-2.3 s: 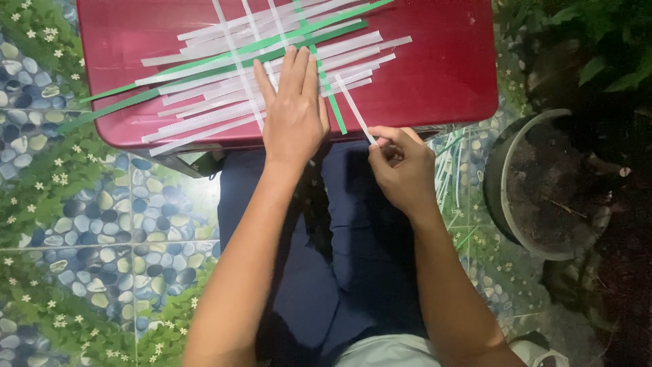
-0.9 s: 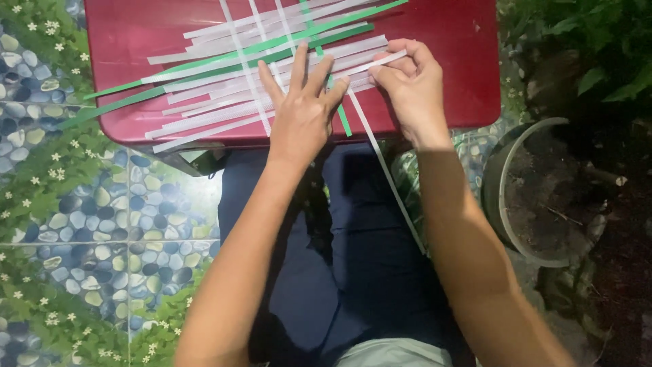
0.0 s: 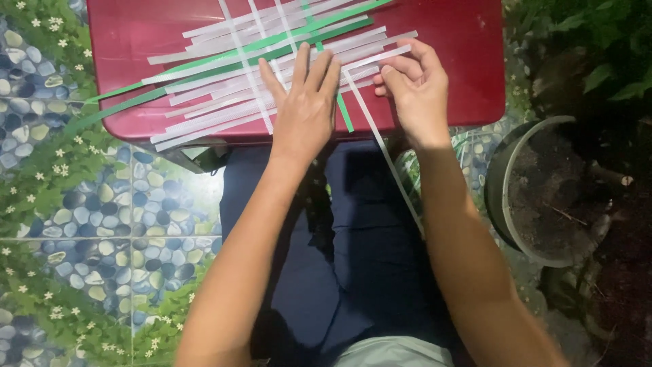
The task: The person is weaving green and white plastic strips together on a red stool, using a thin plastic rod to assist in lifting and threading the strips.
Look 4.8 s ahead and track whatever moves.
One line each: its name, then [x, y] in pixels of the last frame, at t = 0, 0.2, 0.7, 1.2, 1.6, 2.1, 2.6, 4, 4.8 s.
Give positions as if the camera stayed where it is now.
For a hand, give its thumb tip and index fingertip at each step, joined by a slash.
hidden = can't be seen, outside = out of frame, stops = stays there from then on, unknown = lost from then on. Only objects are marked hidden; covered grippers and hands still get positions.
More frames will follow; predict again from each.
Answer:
long white plastic strip: [382, 149] [382, 149] [382, 149] [374, 165] [374, 159] [375, 156] [374, 156] [384, 150] [369, 147]
left hand: [319, 90]/[338, 59] [314, 90]/[340, 56] [310, 96]/[336, 66] [305, 100]/[334, 67] [302, 100]/[333, 61] [317, 92]/[331, 51] stops
right hand: [385, 68]/[397, 43] [384, 62]/[391, 40] [380, 82]/[394, 53] [384, 177]/[385, 173] [382, 165]/[379, 159] [384, 161]/[380, 154] [381, 161]/[380, 154] [388, 156]/[388, 148] [372, 147]/[365, 143]

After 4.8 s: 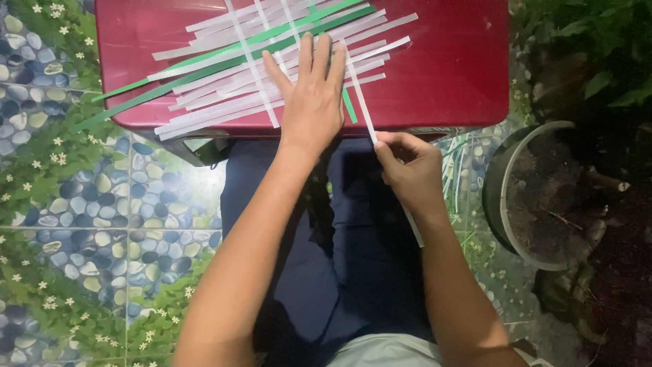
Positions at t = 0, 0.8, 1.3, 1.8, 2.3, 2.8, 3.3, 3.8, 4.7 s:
right hand: [377, 143]/[371, 138] [379, 151]/[374, 142] [411, 106]/[406, 96] [409, 16]/outside [419, 10]/[415, 2] [396, 25]/[396, 16] [394, 27]/[396, 20] [393, 25]/[394, 18] outside

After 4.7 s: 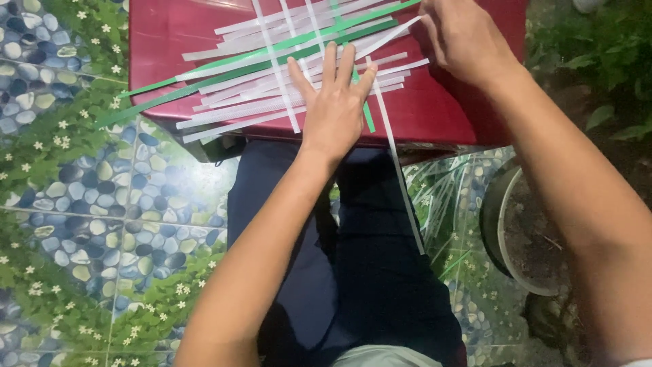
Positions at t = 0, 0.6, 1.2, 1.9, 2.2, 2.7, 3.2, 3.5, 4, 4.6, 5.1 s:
long white plastic strip: [394, 154] [394, 154] [394, 154] [401, 158] [412, 155] [407, 154] [405, 145] [408, 137] [407, 139] [402, 131] [407, 133]
left hand: [341, 99]/[373, 63] [343, 100]/[372, 62] [341, 100]/[371, 62] [336, 96]/[368, 48] [338, 94]/[358, 48] [341, 95]/[357, 52] [344, 94]/[357, 52] [344, 94]/[356, 51] [344, 95]/[356, 50] [343, 95]/[351, 42] [361, 88]/[352, 37]
right hand: [425, 17]/[429, 15] [419, 49]/[420, 35] [410, 147]/[418, 150] [406, 170]/[406, 169] [418, 164]/[416, 166] [410, 164]/[410, 166] [403, 151]/[408, 158] [406, 140]/[412, 152] [394, 68]/[406, 51] [384, 44]/[392, 28] [374, 53]/[376, 41]

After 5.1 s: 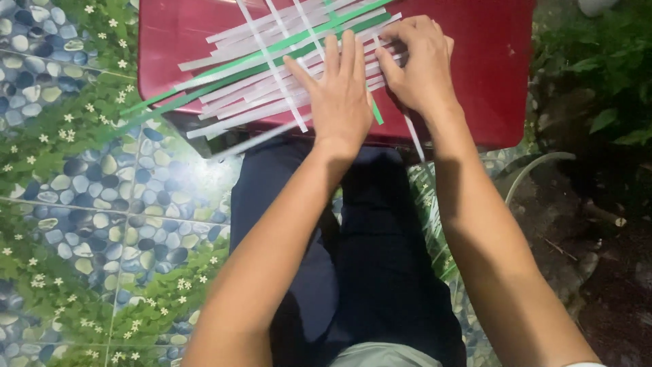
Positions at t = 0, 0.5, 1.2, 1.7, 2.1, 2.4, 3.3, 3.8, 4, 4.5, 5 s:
long white plastic strip: [413, 133] [414, 120] [416, 103] [409, 94] [408, 89] [409, 87] [388, 88] [402, 131] [394, 121] stops
left hand: [367, 88]/[360, 36] [363, 85]/[361, 40] [362, 79]/[362, 34] [361, 78]/[362, 37] [361, 78]/[360, 36] [359, 79]/[361, 37] [359, 78]/[365, 29] [360, 79]/[360, 35] [361, 79]/[363, 35] [360, 77]/[361, 33] [359, 71]/[343, 31]
right hand: [381, 52]/[383, 41] [388, 49]/[383, 42] [411, 96]/[412, 86] [412, 91]/[407, 89] [410, 79]/[404, 81] [409, 74]/[404, 80] [391, 76]/[385, 79] [385, 80]/[383, 88] [387, 53]/[385, 61] [368, 20]/[372, 18] [364, 47]/[361, 27]

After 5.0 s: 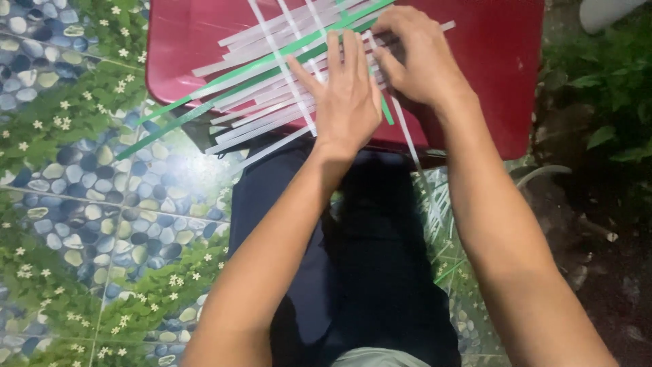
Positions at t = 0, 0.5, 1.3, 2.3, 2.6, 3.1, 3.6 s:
long white plastic strip: [404, 126] [404, 126] [424, 110] [439, 117] [444, 119] [417, 125] [408, 125]
right hand: [380, 52]/[378, 31] [373, 33]/[379, 36] [368, 35]/[391, 35] [434, 146]/[437, 134] [448, 135]/[458, 120] [432, 149]/[428, 148] [423, 150]/[420, 152]

